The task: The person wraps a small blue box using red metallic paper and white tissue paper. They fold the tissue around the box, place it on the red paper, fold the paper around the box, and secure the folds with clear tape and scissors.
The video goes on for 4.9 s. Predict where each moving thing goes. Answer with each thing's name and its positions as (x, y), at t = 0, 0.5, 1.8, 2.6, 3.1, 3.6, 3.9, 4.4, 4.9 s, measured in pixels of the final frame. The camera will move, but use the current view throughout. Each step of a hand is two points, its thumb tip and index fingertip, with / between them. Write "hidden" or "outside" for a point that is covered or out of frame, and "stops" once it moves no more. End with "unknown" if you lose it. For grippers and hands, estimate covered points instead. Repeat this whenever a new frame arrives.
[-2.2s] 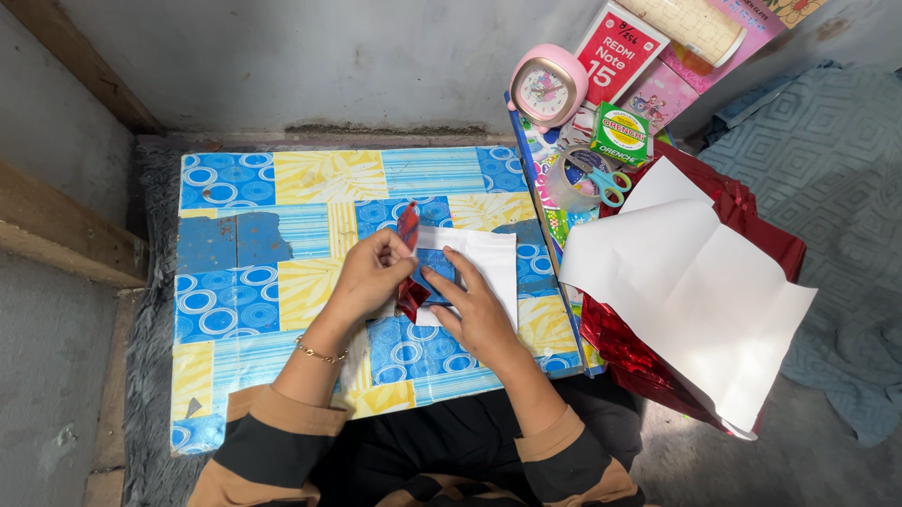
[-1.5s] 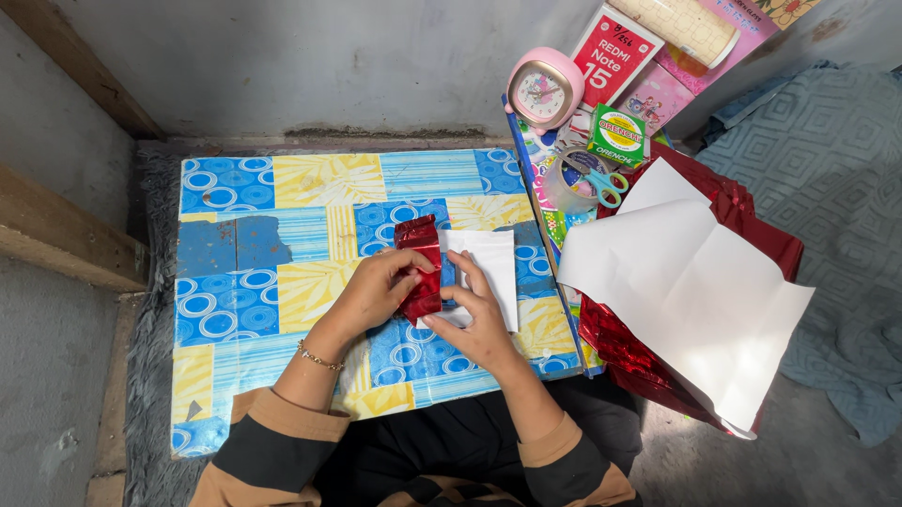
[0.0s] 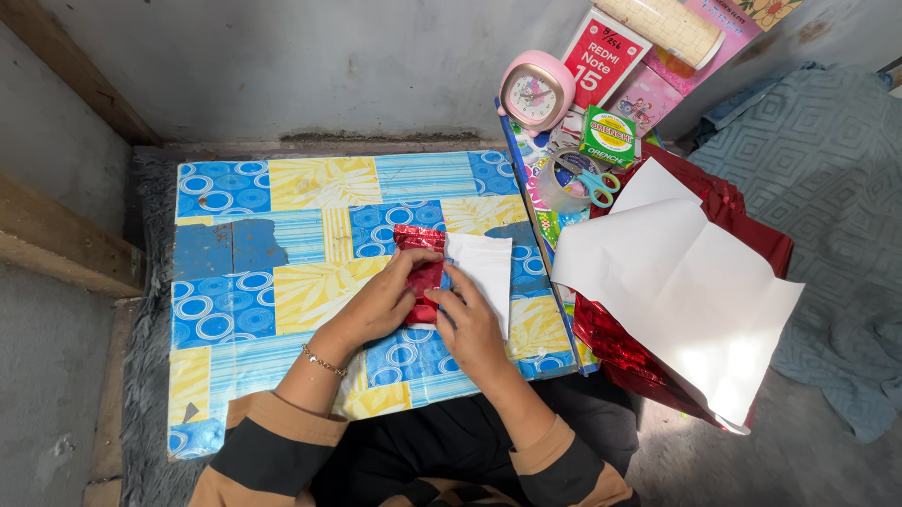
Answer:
small red metallic paper with white backing: (444, 279) (443, 277) (444, 270) (439, 272) (434, 272) (430, 275) (428, 273) (431, 271) (413, 271)
left hand: (409, 294)/(434, 254) (424, 323)/(420, 262) (392, 317)/(410, 275) (406, 278)/(401, 241) (392, 257)/(385, 230) (384, 252)/(368, 226) (420, 290)/(427, 263) (421, 293)/(429, 265) (420, 297)/(419, 274)
right hand: (436, 312)/(427, 290) (435, 309)/(426, 289) (437, 299)/(430, 281) (436, 304)/(428, 290) (439, 306)/(427, 293) (436, 308)/(425, 296) (446, 303)/(439, 287) (485, 289)/(491, 261) (432, 297)/(424, 272)

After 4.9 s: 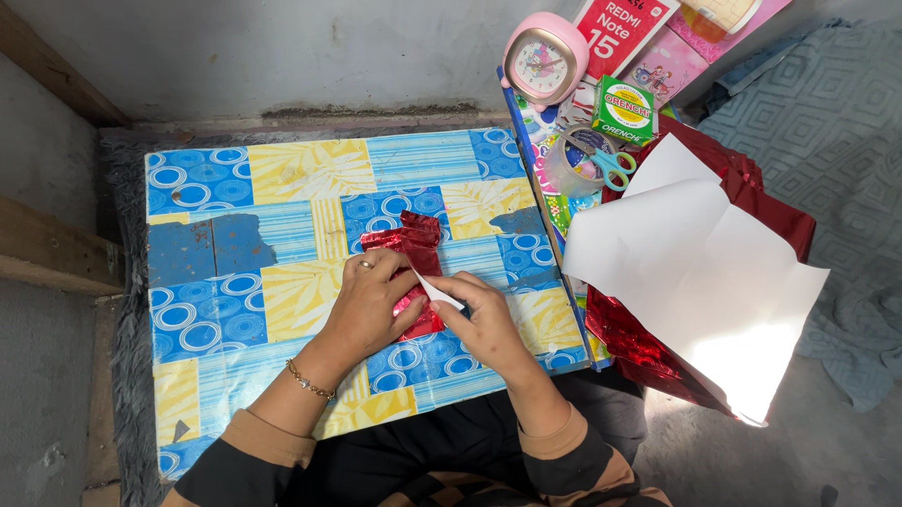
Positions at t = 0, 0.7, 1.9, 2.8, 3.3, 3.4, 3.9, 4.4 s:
left hand: (422, 304)/(421, 279) (401, 302)/(413, 274) (397, 306)/(408, 284) (391, 313)/(409, 287) (401, 312)/(407, 285) (412, 313)/(416, 284) (388, 255)/(384, 235) (392, 231)/(390, 237)
right hand: (435, 305)/(426, 277) (417, 328)/(403, 299) (434, 326)/(450, 297) (456, 333)/(458, 306) (430, 311)/(434, 262) (441, 306)/(437, 265) (444, 302)/(435, 281) (444, 303)/(432, 284)

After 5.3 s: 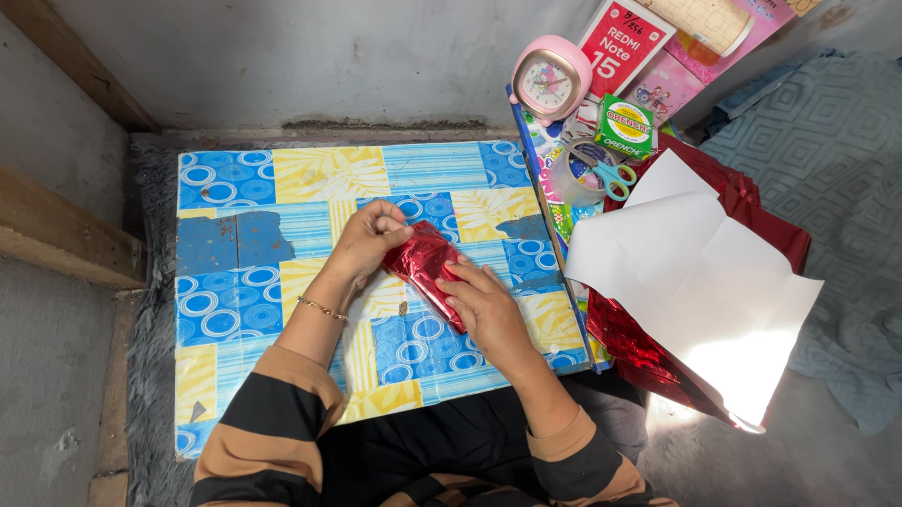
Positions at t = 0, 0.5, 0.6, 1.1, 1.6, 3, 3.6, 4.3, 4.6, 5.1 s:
small red metallic paper with white backing: (433, 270) (428, 272) (433, 274) (459, 272) (462, 272) (474, 263) (476, 283) stops
roll of clear tape: (582, 173) (582, 173) (582, 173) (582, 173) (582, 173) (582, 173) (600, 164) (555, 166) (517, 174) (372, 184)
scissors with turquoise handles: (603, 172) (603, 172) (603, 172) (603, 172) (603, 172) (603, 172) (603, 172) (587, 172) (555, 185) (503, 262)
left hand: (409, 231)/(404, 223) (397, 245)/(408, 244) (403, 254)/(413, 250) (431, 304)/(446, 243) (422, 298)/(435, 238) (465, 295)/(472, 261) (588, 178)/(603, 165) (527, 192)/(541, 185) (485, 218)/(497, 207) (353, 235)/(361, 220)
right hand: (451, 300)/(440, 284) (431, 307)/(443, 289) (444, 309)/(453, 290) (475, 304)/(480, 287) (478, 306)/(483, 287) (494, 291)/(497, 267) (640, 259)/(637, 248) (600, 239)/(610, 219) (518, 224)/(545, 179) (491, 295)/(510, 266)

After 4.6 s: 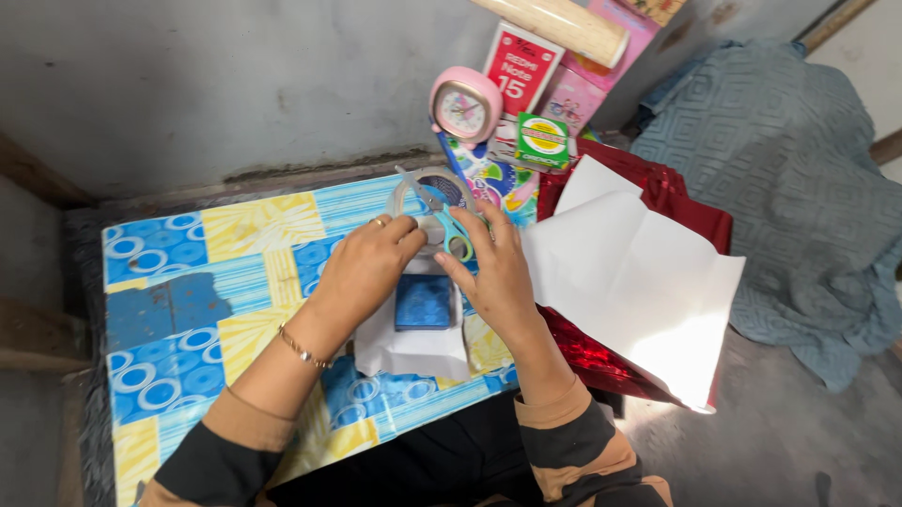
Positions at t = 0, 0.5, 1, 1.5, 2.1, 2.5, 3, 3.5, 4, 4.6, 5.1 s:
roll of clear tape: (430, 208) (291, 240) (375, 256) (370, 246) (361, 247) (376, 250) (377, 260) (360, 249) (349, 246) stops
scissors with turquoise handles: (444, 221) (410, 302) (365, 282) stops
left hand: (407, 255)/(417, 243) (280, 292)/(285, 276) (320, 274)/(341, 259) (341, 256)/(353, 240) (333, 254)/(371, 270) (347, 285)/(344, 221) (362, 292)/(349, 225) (349, 288)/(326, 215) (354, 292)/(304, 210) (360, 291)/(296, 211) (363, 290)/(294, 213)
right hand: (440, 255)/(455, 210) (432, 327)/(446, 296) (429, 285)/(434, 234) (407, 234)/(399, 208) (380, 290)/(382, 220) (416, 244)/(410, 212) (397, 276)/(394, 229) (376, 292)/(377, 238) (372, 293)/(388, 244) (374, 286)/(394, 235) (376, 283)/(394, 237)

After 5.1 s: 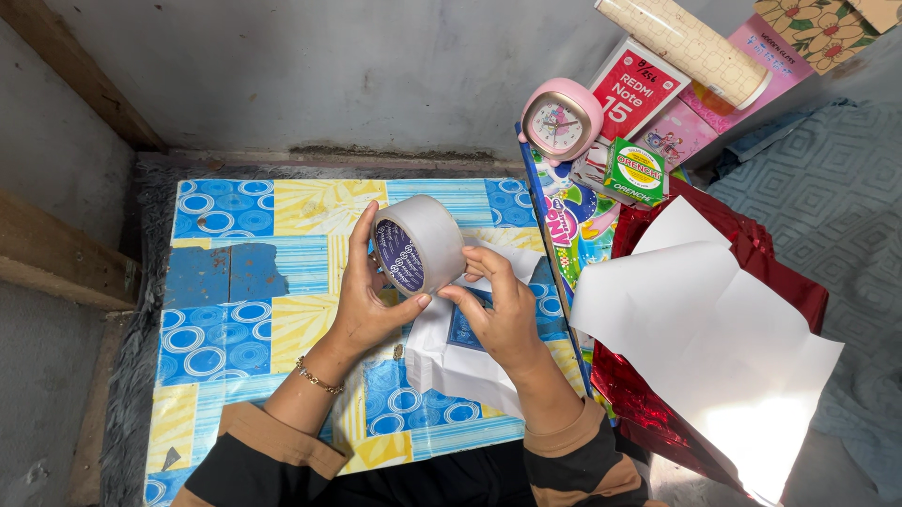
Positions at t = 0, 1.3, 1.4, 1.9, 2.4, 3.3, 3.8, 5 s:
roll of clear tape: (419, 246) (423, 250) (424, 250) (426, 253) (420, 252) (425, 259) (436, 276) (406, 311)
left hand: (429, 299)/(373, 204) (435, 306)/(377, 206) (437, 305)/(379, 205) (442, 316)/(384, 206) (438, 302)/(378, 206) (446, 303)/(382, 214) (434, 286)/(410, 243) (413, 290)/(407, 283)
right hand: (441, 294)/(472, 250) (470, 271)/(479, 251) (476, 268)/(482, 255) (474, 267)/(483, 265) (455, 285)/(483, 259) (462, 283)/(468, 281) (461, 297)/(469, 298) (501, 346)/(517, 325)

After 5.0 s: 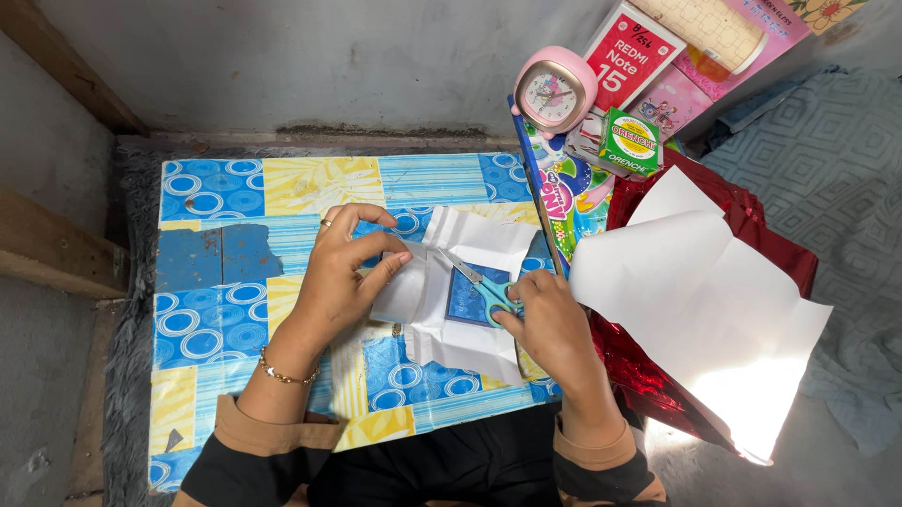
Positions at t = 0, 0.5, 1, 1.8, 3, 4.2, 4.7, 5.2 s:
roll of clear tape: (400, 283) (390, 281) (383, 286) (385, 286) (384, 289) (392, 264) (370, 247) (339, 239)
scissors with turquoise handles: (482, 286) (495, 273) (453, 272) (456, 268) (437, 269) (439, 251) (483, 228) (534, 200)
left hand: (407, 262)/(401, 255) (398, 255)/(392, 250) (399, 256)/(392, 251) (399, 257)/(395, 253) (403, 260)/(397, 256) (403, 271)/(382, 200) (364, 269)/(342, 180) (331, 244)/(296, 175)
right hand: (496, 316)/(512, 296) (505, 313)/(528, 284) (472, 320)/(500, 286) (480, 313)/(502, 268) (456, 323)/(493, 285) (456, 299)/(489, 255) (468, 274)/(511, 254) (533, 225)/(551, 222)

